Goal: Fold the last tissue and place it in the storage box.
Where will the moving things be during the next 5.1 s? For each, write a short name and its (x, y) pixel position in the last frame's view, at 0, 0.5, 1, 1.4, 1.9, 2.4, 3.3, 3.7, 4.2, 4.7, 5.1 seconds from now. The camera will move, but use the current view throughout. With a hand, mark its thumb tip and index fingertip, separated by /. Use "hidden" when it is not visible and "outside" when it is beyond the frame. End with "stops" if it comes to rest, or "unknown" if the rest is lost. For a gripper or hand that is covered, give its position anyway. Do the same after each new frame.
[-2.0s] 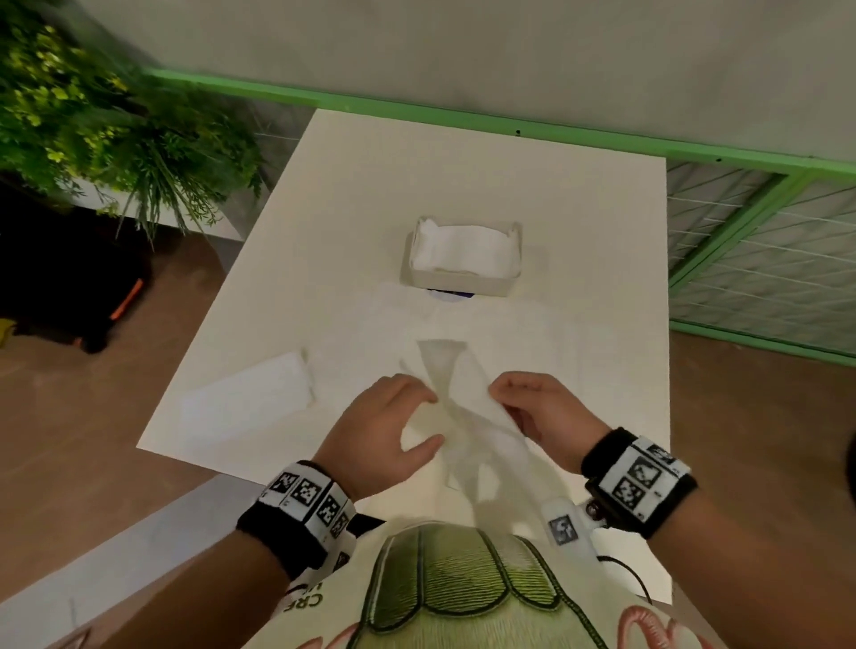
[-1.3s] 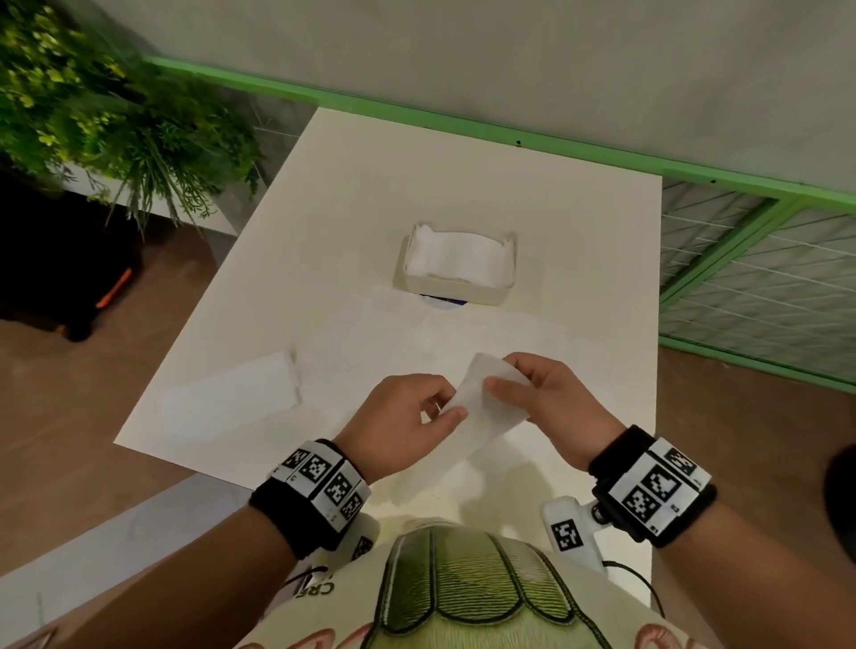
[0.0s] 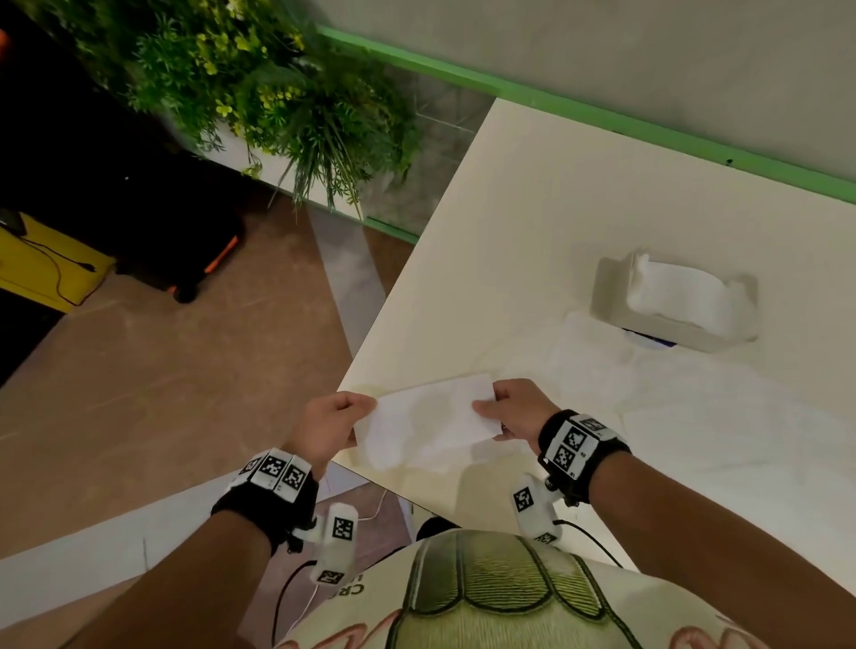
white tissue: hidden hidden (627, 459) (644, 482) (688, 496) (740, 508) (787, 471) (713, 522) (526, 501) (428, 424) (422, 415)
left hand: (372, 402)/(375, 408) (377, 407)/(370, 399) (402, 418)/(398, 407) (528, 464)/(535, 457) (680, 506)/(672, 496) (742, 516)/(707, 501) (750, 476)/(751, 474) (708, 516)/(708, 519) (454, 509)/(452, 504) (360, 435)/(356, 427) (362, 420)/(354, 422)
right hand: (477, 404)/(495, 409) (502, 399)/(507, 391) (661, 515)/(677, 486) (697, 490)/(685, 483) (714, 505)/(737, 512) (755, 494)/(770, 500) (844, 450)/(839, 427) (747, 504)/(691, 457) (566, 469)/(562, 472) (468, 402)/(472, 386) (479, 390)/(480, 363)

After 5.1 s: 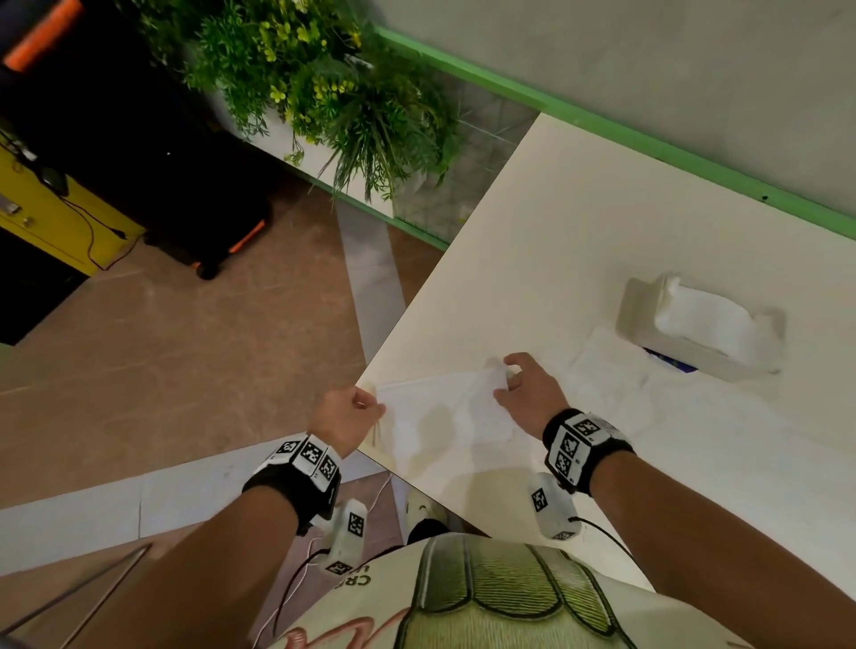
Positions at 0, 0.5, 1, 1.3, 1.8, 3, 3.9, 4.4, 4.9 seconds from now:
white tissue: hidden (635, 466) (647, 493) (698, 505) (849, 540) (815, 480) (795, 528) (639, 489) (457, 422)
left hand: (382, 408)/(374, 409) (379, 413)/(378, 423) (530, 458)/(532, 466) (658, 491)/(650, 492) outside/(838, 501) (745, 484)/(762, 462) (788, 476)/(846, 474) (590, 418)/(565, 431) (397, 414)/(388, 429)
right hand: (500, 391)/(503, 365) (652, 539)/(673, 498) (695, 533)/(681, 516) (744, 522)/(735, 542) outside/(854, 504) outside (809, 514)/(799, 501) (665, 485)/(686, 492) (510, 403)/(512, 403)

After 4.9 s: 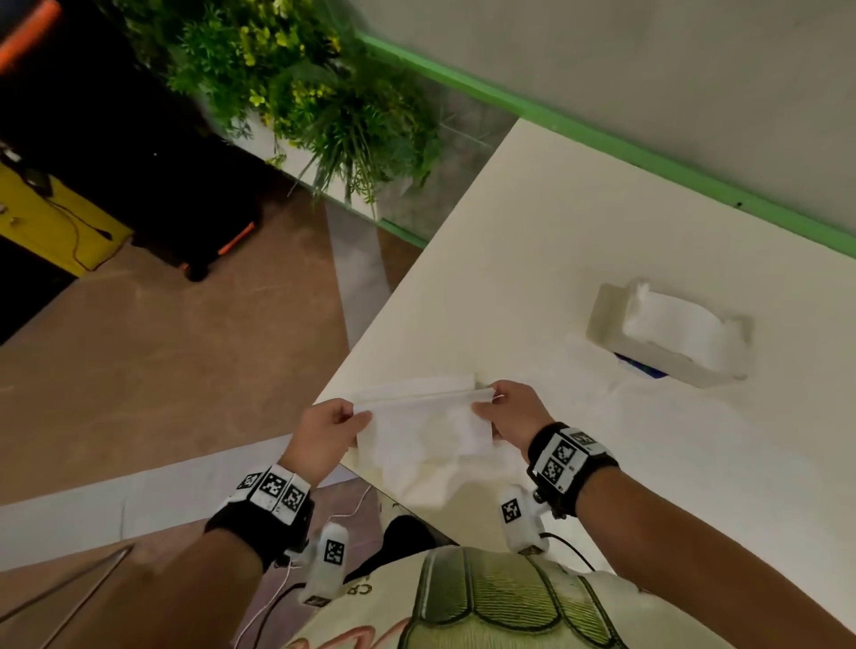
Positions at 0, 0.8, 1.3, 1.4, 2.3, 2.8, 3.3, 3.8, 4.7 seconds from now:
white tissue: hidden hidden (634, 528) (634, 528) (634, 528) (714, 550) (748, 559) (658, 510) (459, 425)
left hand: (365, 418)/(356, 432) (364, 406)/(349, 423) (496, 457)/(490, 467) (511, 471)/(506, 482) (522, 506)/(518, 522) (700, 582)/(690, 491) (719, 564)/(698, 502) (643, 515)/(617, 450) (417, 448)/(400, 375)
right hand: (479, 408)/(481, 408) (599, 534)/(620, 488) (619, 554)/(633, 515) (620, 579)/(629, 534) (622, 536)/(624, 536) (717, 493)/(726, 501) (757, 483)/(748, 507) (688, 492)/(702, 435) (512, 398)/(506, 373)

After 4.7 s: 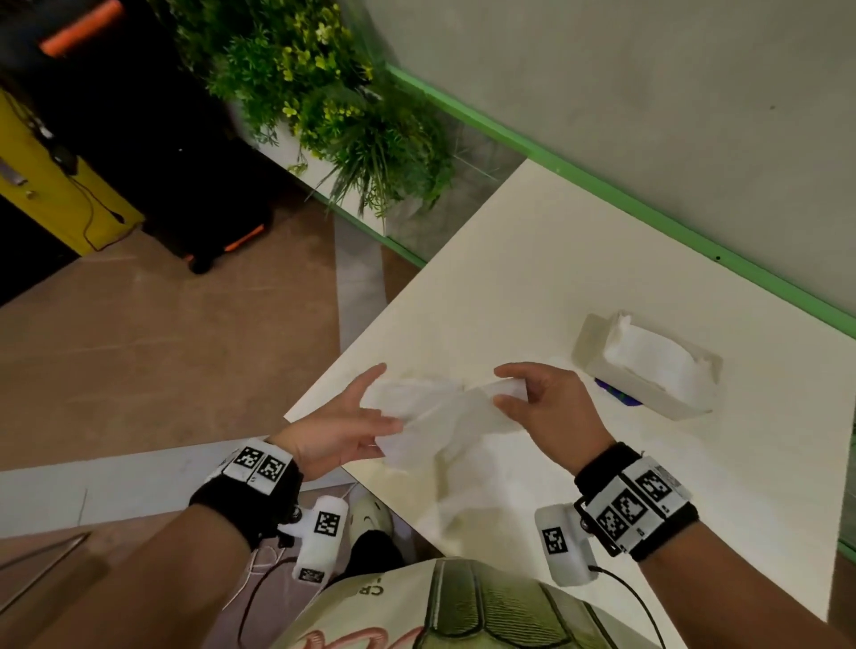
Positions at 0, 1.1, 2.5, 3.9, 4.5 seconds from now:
white tissue: (445, 419) (405, 407) (389, 415) (413, 415) (413, 415)
left hand: (405, 432)/(395, 369) (364, 387)/(362, 399) (330, 416)/(326, 415) (347, 404)/(335, 384) (411, 463)/(418, 456)
right hand: (497, 398)/(494, 375) (446, 384)/(452, 387) (430, 390)/(435, 387) (626, 508)/(633, 497) (656, 569)/(657, 559)

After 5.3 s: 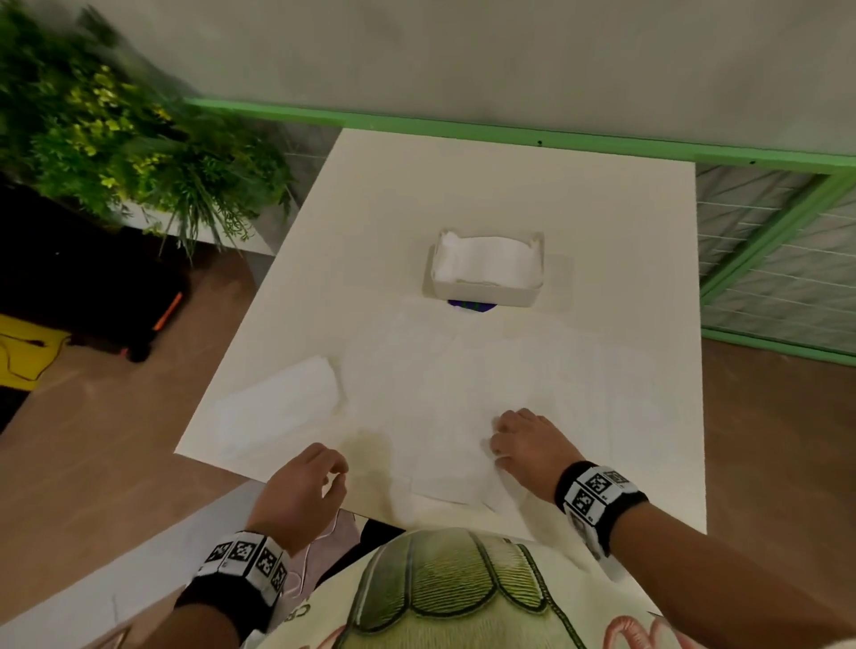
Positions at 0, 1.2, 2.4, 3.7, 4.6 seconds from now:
white tissue: (457, 448) (416, 412) (257, 404) (275, 403) (275, 403)
left hand: (340, 482)/(345, 478) (420, 405)/(408, 375) (241, 416)/(243, 414) (230, 412)/(225, 421) (353, 475)/(348, 484)
right hand: (504, 465)/(504, 458) (426, 376)/(437, 381) (300, 375)/(320, 377) (517, 449)/(531, 444) (523, 473)/(518, 464)

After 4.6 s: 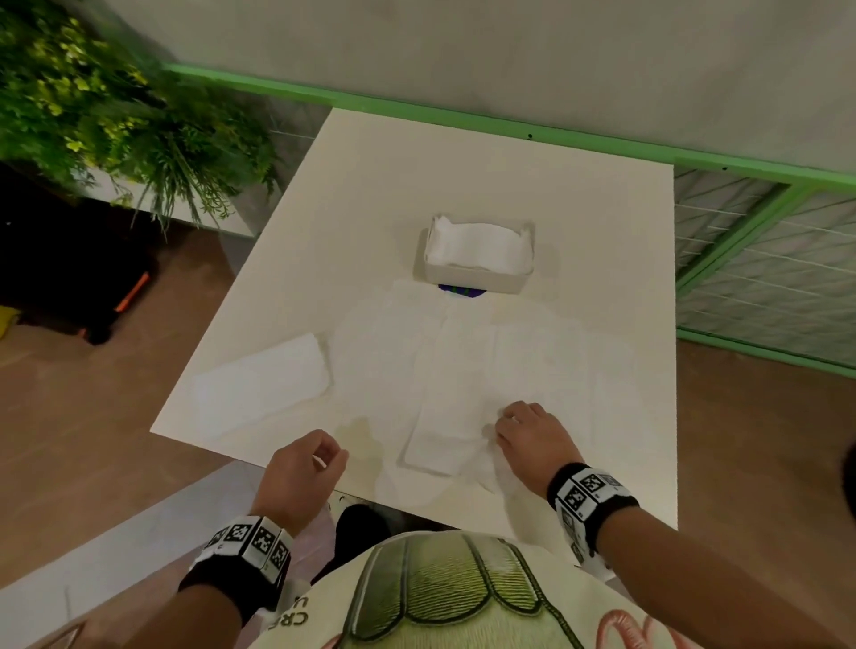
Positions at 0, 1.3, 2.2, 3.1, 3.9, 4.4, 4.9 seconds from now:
white tissue: (457, 408) (432, 397) (325, 407) (256, 381) stops
white tissue: hidden hidden hidden hidden hidden (477, 361) (510, 384)
left hand: (344, 453)/(340, 461) (423, 392)/(405, 349) (330, 417)/(314, 428) (202, 379)/(195, 370) (225, 397)/(206, 351) (245, 419)/(223, 352) (325, 444)/(311, 377)
right hand: (510, 453)/(506, 444) (428, 356)/(434, 364) (314, 411)/(318, 395) (303, 359)/(308, 350) (305, 352)/(301, 331) (456, 378)/(461, 351) (522, 446)/(527, 414)

